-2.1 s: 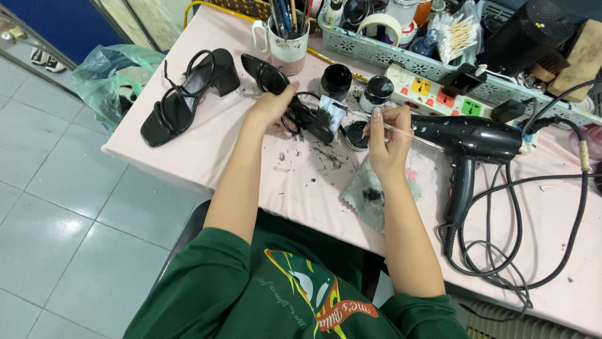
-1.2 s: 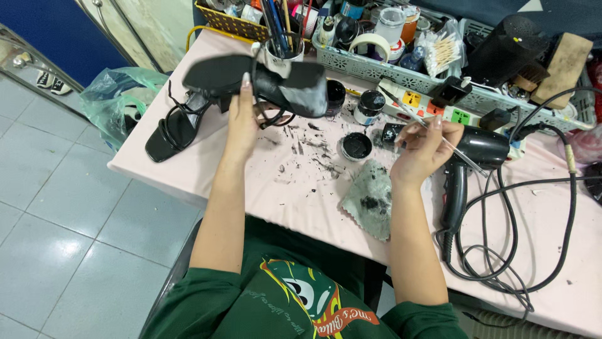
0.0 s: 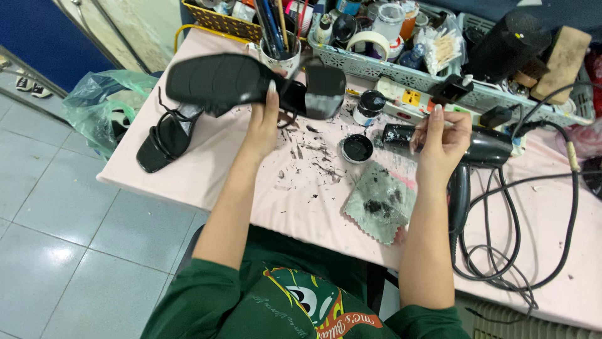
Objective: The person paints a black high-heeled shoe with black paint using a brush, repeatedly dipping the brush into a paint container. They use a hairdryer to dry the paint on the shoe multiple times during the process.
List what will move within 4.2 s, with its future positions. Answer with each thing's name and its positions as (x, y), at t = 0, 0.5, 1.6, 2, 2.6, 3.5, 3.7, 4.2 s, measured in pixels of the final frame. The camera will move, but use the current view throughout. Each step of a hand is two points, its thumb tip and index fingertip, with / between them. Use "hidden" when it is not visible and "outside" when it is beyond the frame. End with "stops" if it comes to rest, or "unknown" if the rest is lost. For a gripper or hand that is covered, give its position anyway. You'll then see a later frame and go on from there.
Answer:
black high-heeled sandal: (256, 87) (282, 79) (272, 92) (274, 93) (280, 100) (286, 99) stops
thin long-handled paintbrush: (421, 115) (398, 141) (401, 147) (422, 160) (379, 175) (377, 172) (377, 169) (390, 165)
left hand: (271, 94)/(277, 78) (294, 81)/(288, 69) (279, 85)/(283, 92) (283, 89)/(274, 96) (294, 94)/(275, 104) (308, 95)/(312, 116) (311, 97)/(315, 115) (308, 102)/(316, 113)
right hand: (437, 113)/(440, 120) (378, 138)/(389, 143) (382, 141)/(391, 146) (411, 140)/(417, 148) (364, 149)/(372, 159) (363, 142)/(370, 153) (365, 142)/(371, 152) (380, 145)/(386, 158)

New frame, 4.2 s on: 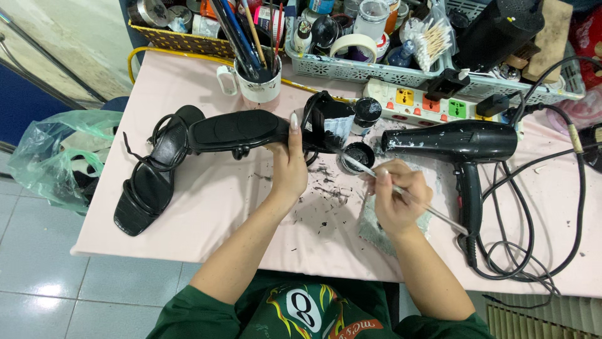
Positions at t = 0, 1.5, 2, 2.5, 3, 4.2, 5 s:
thin long-handled paintbrush: (399, 190) (381, 210) (369, 203) (368, 204) (363, 200) (398, 185) (381, 202)
left hand: (295, 127)/(303, 133) (273, 129)/(261, 120) (271, 127)/(258, 120) (276, 128)/(278, 124) (282, 130)/(284, 126) (283, 131)/(284, 124) (283, 133)/(292, 133)
right hand: (384, 169)/(393, 183) (360, 180)/(374, 189) (349, 184)/(368, 194) (349, 182)/(367, 191) (346, 177)/(361, 190) (389, 164)/(397, 174) (366, 182)/(375, 190)

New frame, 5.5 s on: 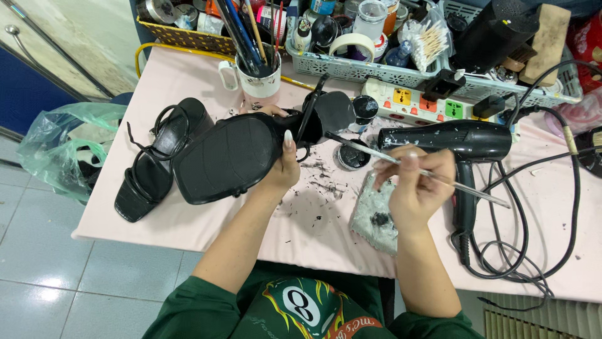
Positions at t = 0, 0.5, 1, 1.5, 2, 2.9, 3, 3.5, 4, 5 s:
black high-heeled sandal: (263, 141) (269, 146) (277, 154) (278, 153) (270, 135) (277, 151) (278, 151) (272, 146) (271, 147) (254, 139)
thin long-handled paintbrush: (417, 169) (419, 196) (422, 196) (428, 196) (463, 188) (437, 197) (414, 187) (437, 180) (451, 173) (394, 149)
left hand: (287, 137)/(283, 124) (299, 136)/(287, 120) (301, 144)/(288, 125) (293, 144)/(287, 125) (287, 138)/(300, 127) (306, 144)/(298, 128) (307, 147)/(300, 128) (297, 139)/(294, 124) (298, 142)/(294, 125) (281, 132)/(282, 116)
right hand: (412, 155)/(418, 165) (403, 165)/(406, 182) (410, 164)/(406, 180) (419, 165)/(411, 183) (460, 168)/(456, 175) (410, 161)/(407, 179) (404, 161)/(406, 174) (429, 156)/(424, 166) (431, 148)/(428, 169) (375, 142)/(387, 151)

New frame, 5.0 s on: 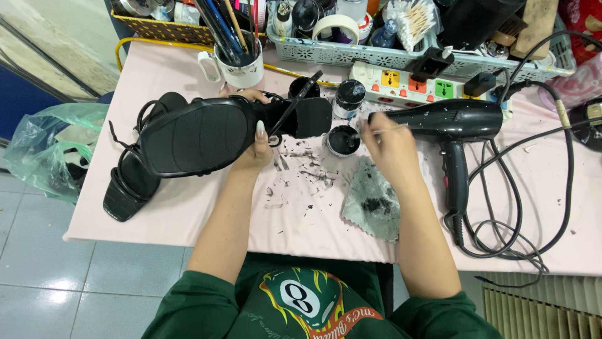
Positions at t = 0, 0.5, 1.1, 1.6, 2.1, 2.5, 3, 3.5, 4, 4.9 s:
black high-heeled sandal: (235, 127) (236, 127) (243, 136) (242, 137) (242, 137) (246, 138) (246, 136) (247, 139) (245, 138) (241, 130)
thin long-handled paintbrush: (381, 131) (390, 133) (416, 163) (419, 174) (409, 170) (410, 171) (398, 167) (420, 140) (381, 178) (401, 165)
left hand: (262, 119)/(263, 102) (262, 119)/(263, 103) (270, 132)/(236, 97) (270, 130)/(238, 97) (270, 130)/(243, 98) (278, 132)/(270, 111) (278, 130)/(270, 112) (280, 131)/(274, 113) (279, 130)/(269, 110) (269, 123)/(262, 102)
right hand: (361, 124)/(374, 133) (383, 122)/(385, 123) (400, 135)/(400, 158) (410, 142)/(405, 160) (405, 143)/(403, 157) (397, 137)/(395, 154) (386, 137)/(388, 154) (412, 116)/(406, 139) (363, 150)/(377, 161) (383, 137)/(386, 152)

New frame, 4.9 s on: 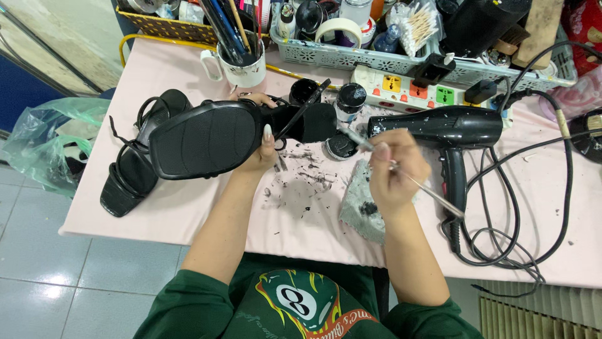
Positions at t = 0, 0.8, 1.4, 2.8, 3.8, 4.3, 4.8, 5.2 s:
thin long-handled paintbrush: (400, 170) (393, 188) (386, 138) (379, 193) (391, 188) (392, 194) (397, 193) (399, 190)
left hand: (270, 125)/(264, 105) (271, 123)/(266, 105) (262, 119)/(265, 104) (267, 126)/(249, 101) (266, 128)/(258, 106) stops
right hand: (382, 142)/(385, 157) (373, 157)/(382, 174) (368, 127)/(380, 138) (369, 167)/(373, 176) (389, 163)/(389, 175) (388, 165)/(390, 176) (400, 163)/(396, 175) (399, 162)/(396, 172)

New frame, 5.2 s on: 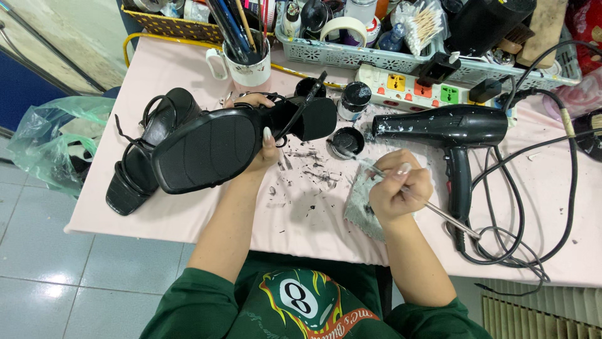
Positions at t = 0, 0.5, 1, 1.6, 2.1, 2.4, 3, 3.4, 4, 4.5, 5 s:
black high-heeled sandal: (245, 135) (250, 138) (245, 123) (253, 120) (257, 114) (258, 114) (260, 118) (258, 118) (256, 120) (254, 119) (253, 115)
thin long-handled paintbrush: (403, 189) (406, 186) (443, 187) (367, 193) stops
black hair dryer: (454, 131) (454, 131) (454, 131) (454, 131) (444, 128) (469, 126) (475, 131) (475, 123) (504, 135) (501, 141) (502, 146)
left hand: (270, 124)/(257, 105) (282, 128)/(275, 111) (271, 121)/(274, 104) (274, 122)/(261, 86) (279, 121)/(286, 113) (280, 119)/(287, 110) (287, 122)/(288, 110) (285, 122)/(290, 110) (283, 123)/(282, 100) (281, 121)/(285, 107) (277, 121)/(285, 102)
right hand: (403, 161)/(399, 171) (400, 154)/(397, 168) (425, 156)/(421, 165) (397, 195)/(378, 179) (431, 169)/(455, 165) (454, 170)/(467, 157) (462, 179)/(488, 163) (460, 173)/(480, 156) (475, 178)/(494, 171) (481, 178)/(494, 176) (477, 178)/(492, 179)

